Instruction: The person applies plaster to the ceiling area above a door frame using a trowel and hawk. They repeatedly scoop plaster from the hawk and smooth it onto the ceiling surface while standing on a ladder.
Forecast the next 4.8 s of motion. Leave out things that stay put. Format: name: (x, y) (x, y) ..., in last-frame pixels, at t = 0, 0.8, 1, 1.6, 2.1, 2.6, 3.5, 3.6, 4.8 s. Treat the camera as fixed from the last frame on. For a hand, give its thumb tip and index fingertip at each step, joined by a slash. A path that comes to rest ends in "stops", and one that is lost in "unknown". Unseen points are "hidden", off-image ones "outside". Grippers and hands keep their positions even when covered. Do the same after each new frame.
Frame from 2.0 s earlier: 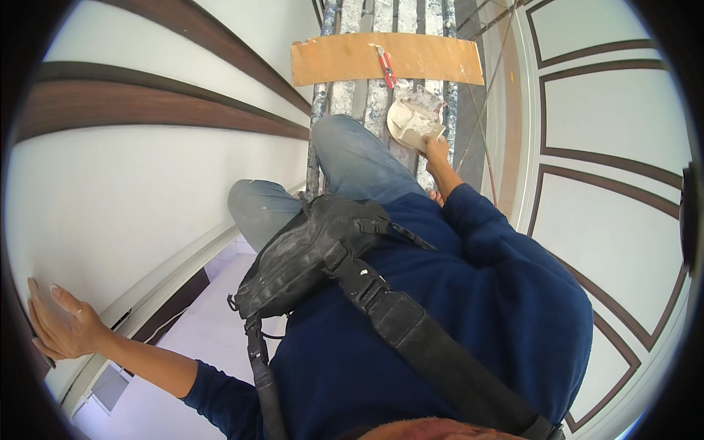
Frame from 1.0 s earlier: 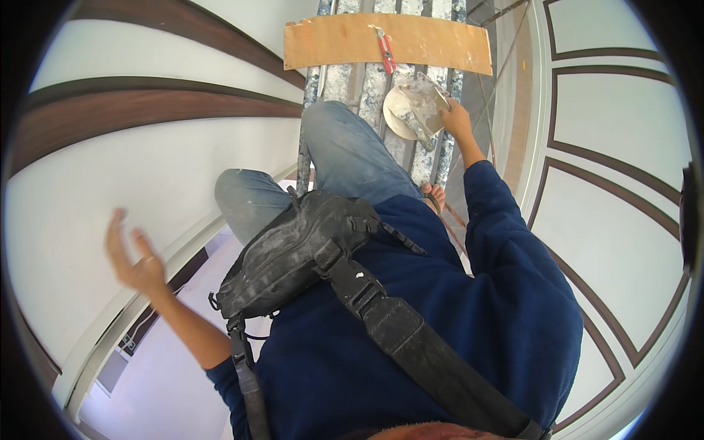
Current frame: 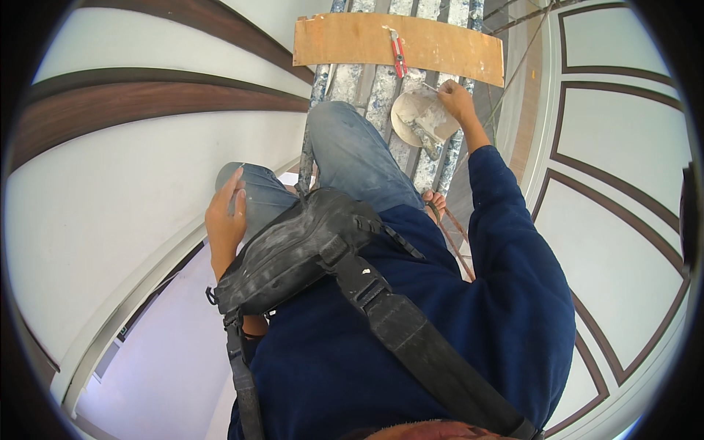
plaster-covered red and white plate (hawk): (425, 92) (438, 69) (442, 68) (316, 99) (292, 96) (385, 112) (392, 114) (389, 113) (400, 120)
putty knife with plaster-stained handle: (421, 132) (421, 132) (421, 132) (421, 132) (409, 139) (444, 165) (454, 163) (452, 163) (433, 146)
left hand: (241, 193)/(239, 170) (249, 187)/(246, 165) (260, 172)/(259, 153) (305, 119)/(311, 115) (300, 118)/(296, 105) (378, 123)/(375, 124) (357, 112)/(370, 103) (355, 110)/(368, 102) (386, 128)/(379, 122)
right hand: (440, 94)/(442, 92) (456, 77)/(453, 73) (457, 79)/(455, 71) (379, 124)/(385, 114) (418, 147)/(432, 139) (437, 166)/(445, 149) (456, 158)/(441, 161) (454, 157)/(439, 159) (424, 148)/(432, 137)

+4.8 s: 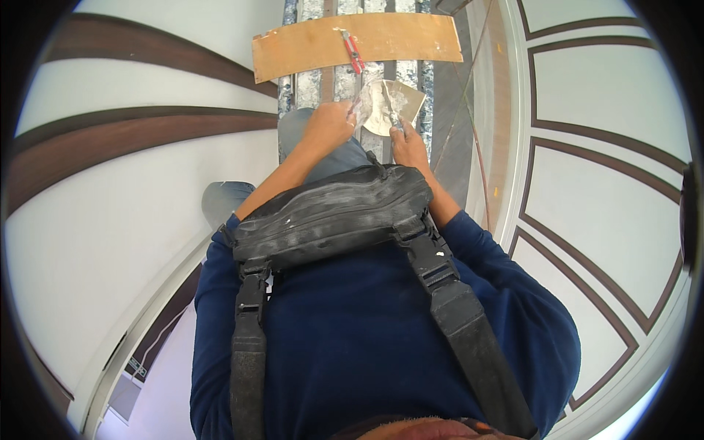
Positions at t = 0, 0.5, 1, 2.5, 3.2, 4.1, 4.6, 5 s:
plaster-covered red and white plate (hawk): (362, 102) (370, 99) (378, 108) (356, 85) (358, 123) hidden hidden hidden
putty knife with plaster-stained handle: (393, 114) (397, 125) (394, 117) (406, 126) (417, 135) hidden hidden hidden
left hand: (355, 117)/(347, 113) (363, 111)/(357, 113) (372, 127)/(371, 120) (347, 103)/(351, 102) (350, 124)/(343, 119) (207, 212)/(214, 206) (230, 240)/(216, 232) (181, 254)/(159, 250)
right hand: (395, 129)/(401, 119) (402, 148)/(410, 133) (388, 139)/(399, 122) (423, 131)/(420, 126) (431, 146)/(423, 148) unknown

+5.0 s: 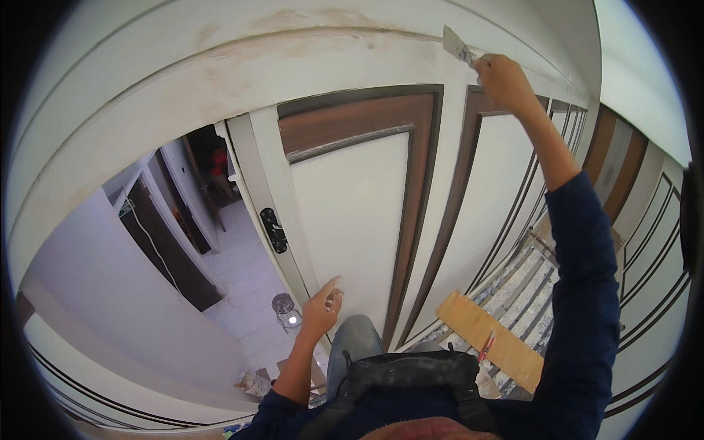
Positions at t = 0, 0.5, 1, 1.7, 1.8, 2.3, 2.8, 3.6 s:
putty knife with plaster-stained handle: (466, 55) (438, 28) (363, 14) (429, 47) (421, 54) (417, 58) (187, 36) (354, 17)
left hand: (338, 297)/(336, 279) (341, 233)/(341, 211) (342, 234)/(342, 211) (337, 237)/(337, 217) (338, 237)/(339, 216) (336, 239)/(338, 221) (346, 237)/(347, 218) (341, 241)/(341, 222)
right hand: (479, 66)/(478, 70) (451, 25)/(459, 25) (376, 3)/(396, 5) (449, 80)/(446, 53) (440, 89)/(437, 58) (438, 80)/(429, 60) (263, 4)/(260, 2) (392, 15)/(363, 10)

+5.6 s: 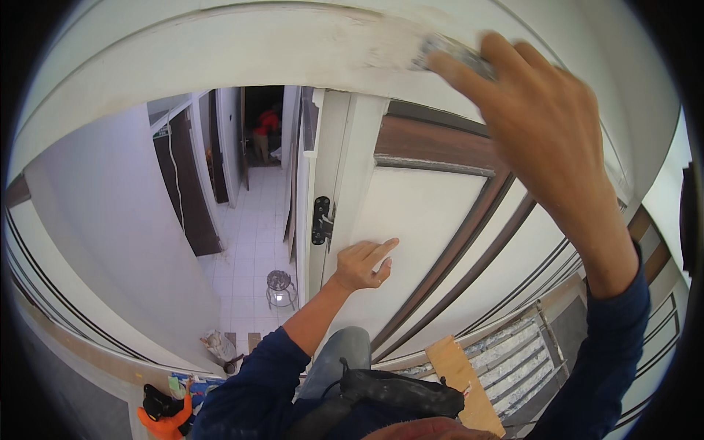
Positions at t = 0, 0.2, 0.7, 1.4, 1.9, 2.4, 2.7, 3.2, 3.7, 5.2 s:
putty knife with plaster-stained handle: (429, 53) (337, 41) (478, 76) (557, 117) (524, 109) (551, 110) (561, 111) (527, 112) hidden (336, 38)
right hand: (479, 87)/(444, 63) (410, 63)/(374, 43) (519, 110)/(495, 81) (568, 147)/(561, 125) (519, 139)/(526, 118) (570, 119)/(557, 107) (573, 129)/(565, 111) (539, 137)/(533, 115) (554, 91)/(556, 101) (409, 77)/(363, 55)

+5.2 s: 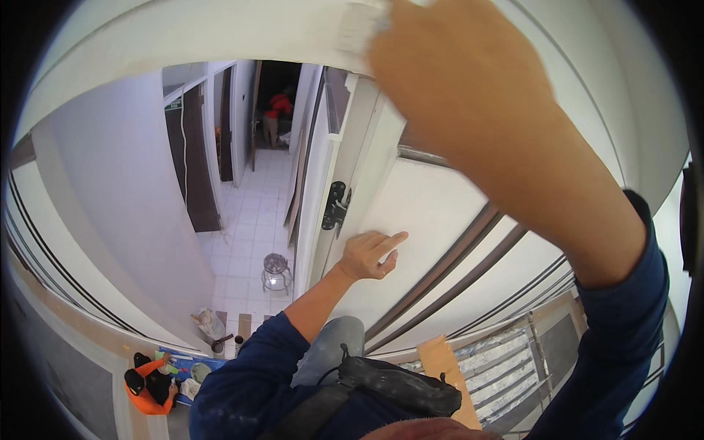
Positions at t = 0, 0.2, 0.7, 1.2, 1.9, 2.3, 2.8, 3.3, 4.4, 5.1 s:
putty knife with plaster-stained handle: (372, 26) (461, 70) (339, 74) (459, 47) (457, 16) (482, 26) (524, 57) (561, 130) (565, 120) (552, 127)
right hand: (437, 73)/(396, 47) (500, 109)/(477, 84) (394, 120)/(392, 109) (495, 100)/(485, 72) (517, 33)/(499, 22) (521, 41)/(508, 28) (556, 71)/(545, 57) (564, 154)/(563, 131) (577, 145)/(572, 126) (565, 149)/(559, 135)

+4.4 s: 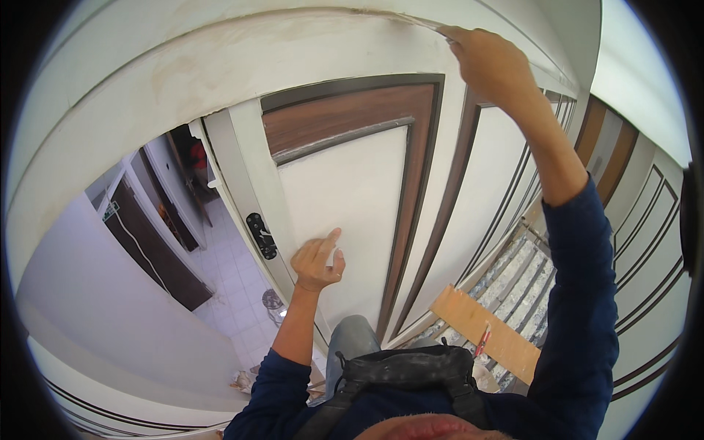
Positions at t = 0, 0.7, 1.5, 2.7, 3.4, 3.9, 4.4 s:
putty knife with plaster-stained handle: (435, 29) (426, 43) (439, 45) (499, 360) (455, 399) stops
left hand: (335, 249)/(337, 230) (332, 248)/(334, 229) (331, 249)/(332, 231) (312, 237)/(306, 222) (310, 232)/(305, 218) (306, 223)/(302, 210) (310, 225)/(306, 212)
right hand: (462, 46)/(448, 31) (452, 57)/(440, 47) (445, 73)/(441, 48) (491, 367)/(500, 359) (474, 391)/(484, 387) (485, 383)/(490, 379) (479, 390)/(483, 387)

